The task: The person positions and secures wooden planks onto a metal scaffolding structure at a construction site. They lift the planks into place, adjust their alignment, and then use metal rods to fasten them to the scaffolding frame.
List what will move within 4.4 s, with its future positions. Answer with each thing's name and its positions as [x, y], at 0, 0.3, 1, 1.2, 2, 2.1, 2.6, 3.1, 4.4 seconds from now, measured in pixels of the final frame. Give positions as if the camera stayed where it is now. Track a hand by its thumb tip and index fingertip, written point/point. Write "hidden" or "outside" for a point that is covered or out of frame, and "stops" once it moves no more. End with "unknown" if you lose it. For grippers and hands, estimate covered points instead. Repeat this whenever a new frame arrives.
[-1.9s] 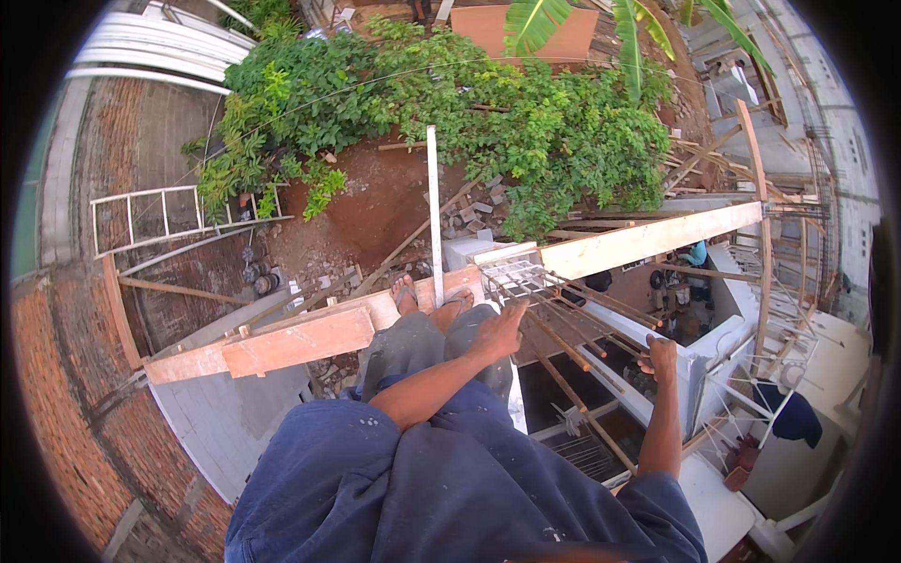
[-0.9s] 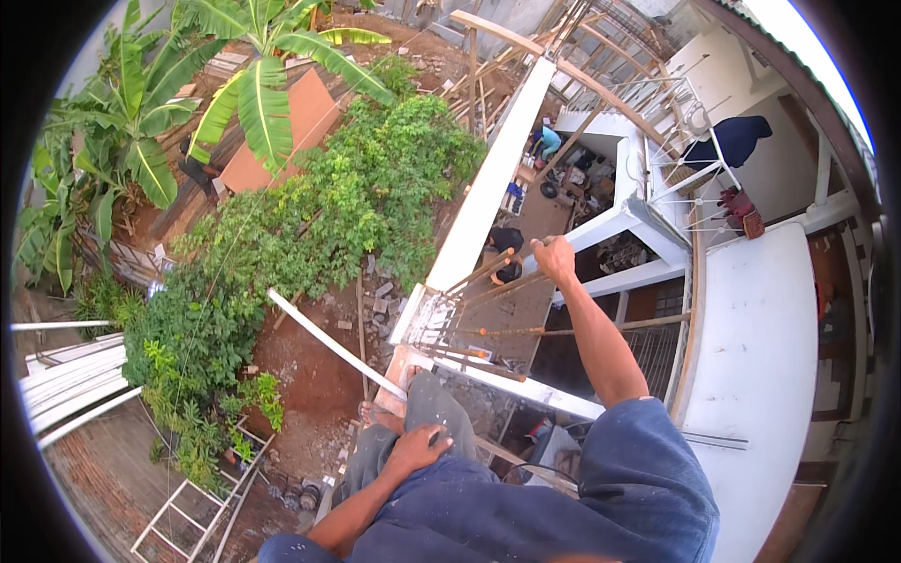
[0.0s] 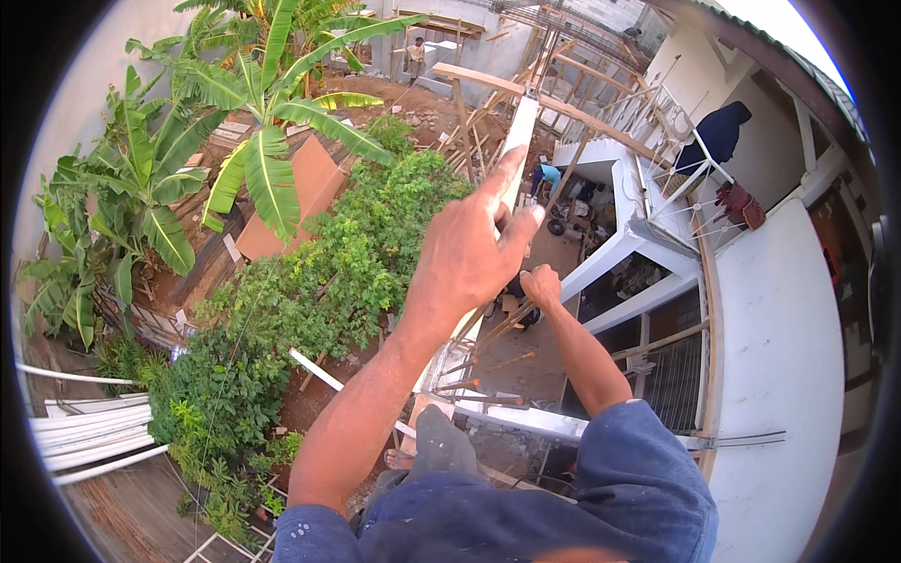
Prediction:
left hand: [529, 228]/[509, 167] [512, 392]/[506, 370] [500, 403]/[507, 390] stops

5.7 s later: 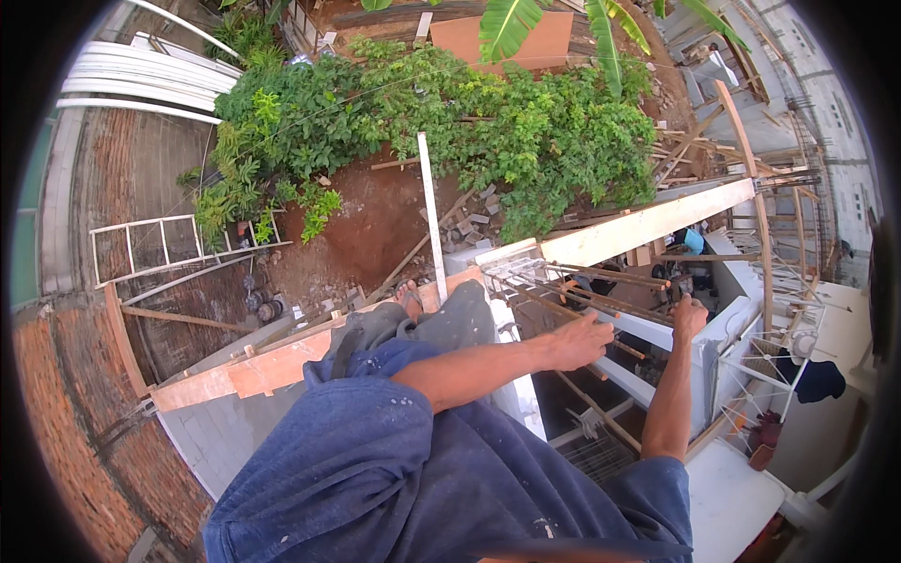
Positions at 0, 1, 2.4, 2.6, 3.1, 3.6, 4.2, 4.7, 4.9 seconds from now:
left hand: [585, 356]/[590, 352] [593, 364]/[593, 359] [568, 349]/[581, 347] [567, 349]/[579, 346] [579, 361]/[591, 359] [438, 374]/[443, 365] [568, 293]/[564, 302] [631, 299]/[610, 312] [620, 312]/[598, 318]
right hand: [688, 293]/[681, 302] [691, 297]/[687, 305] [678, 295]/[679, 300] [678, 295]/[680, 300] [684, 293]/[680, 299] [680, 291]/[678, 296] [675, 297]/[674, 302] [662, 293]/[656, 294] [661, 291]/[653, 294]

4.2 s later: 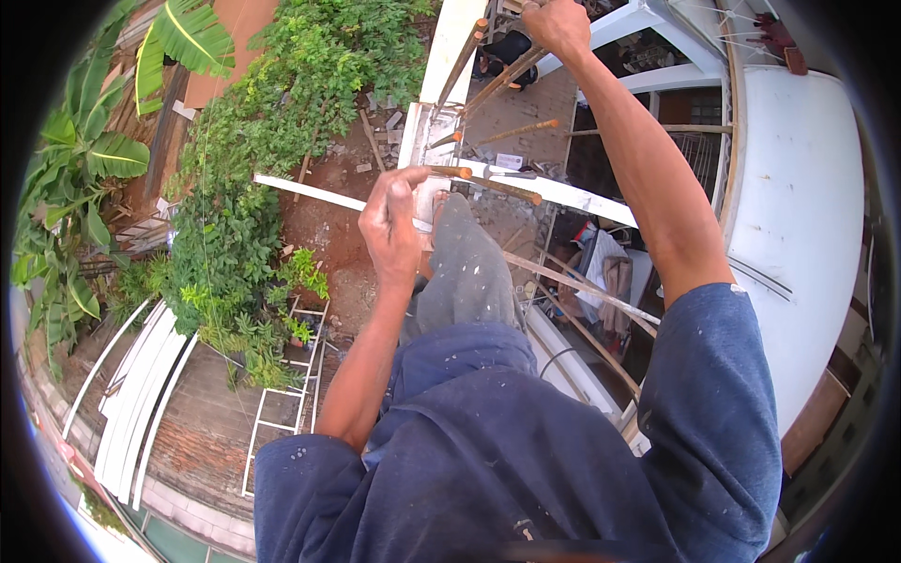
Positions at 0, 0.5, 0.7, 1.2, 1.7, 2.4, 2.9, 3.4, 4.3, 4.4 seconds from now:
left hand: [399, 184]/[423, 178] [468, 90]/[475, 120] [486, 105]/[478, 137] [512, 139]/[493, 154] [533, 145]/[518, 154] [522, 106]/[511, 112] [526, 122]/[516, 122] [527, 114]/[524, 124] [539, 104]/[535, 111] [538, 105]/[533, 111]
right hand: [537, 9]/[545, 14] [514, 26]/[516, 31] [510, 26]/[512, 36] [506, 26]/[508, 36] [483, 60]/[481, 37] [503, 71]/[498, 56] [519, 59]/[518, 51] [523, 47]/[522, 43] [535, 61]/[516, 43] [537, 65]/[514, 45]

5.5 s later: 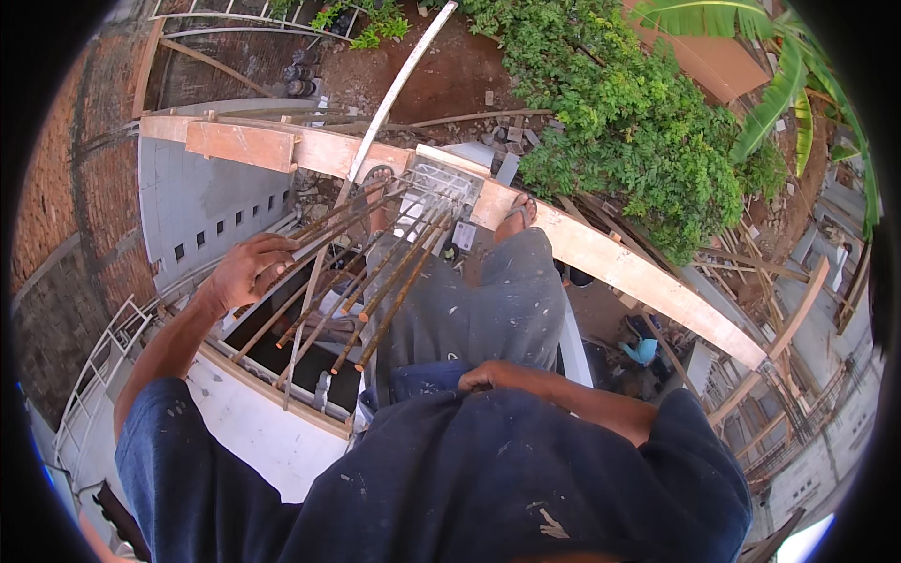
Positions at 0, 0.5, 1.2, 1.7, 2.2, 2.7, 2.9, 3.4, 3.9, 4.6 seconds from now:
left hand: [281, 269]/[289, 262] [282, 273]/[290, 266] [293, 269]/[297, 261] [295, 265]/[297, 256] [288, 272]/[284, 257] [355, 134]/[351, 102] [536, 145]/[527, 124] [507, 294]/[499, 291] [505, 189]/[501, 190] [460, 129]/[461, 132]
right hand: [468, 401]/[474, 400] [508, 330]/[505, 324] [562, 309]/[571, 303] [519, 321]/[521, 331] [531, 317]/[536, 323] [508, 333]/[514, 312] [512, 341]/[508, 329] [529, 377]/[527, 379] [558, 181]/[555, 181] [544, 113]/[542, 118]

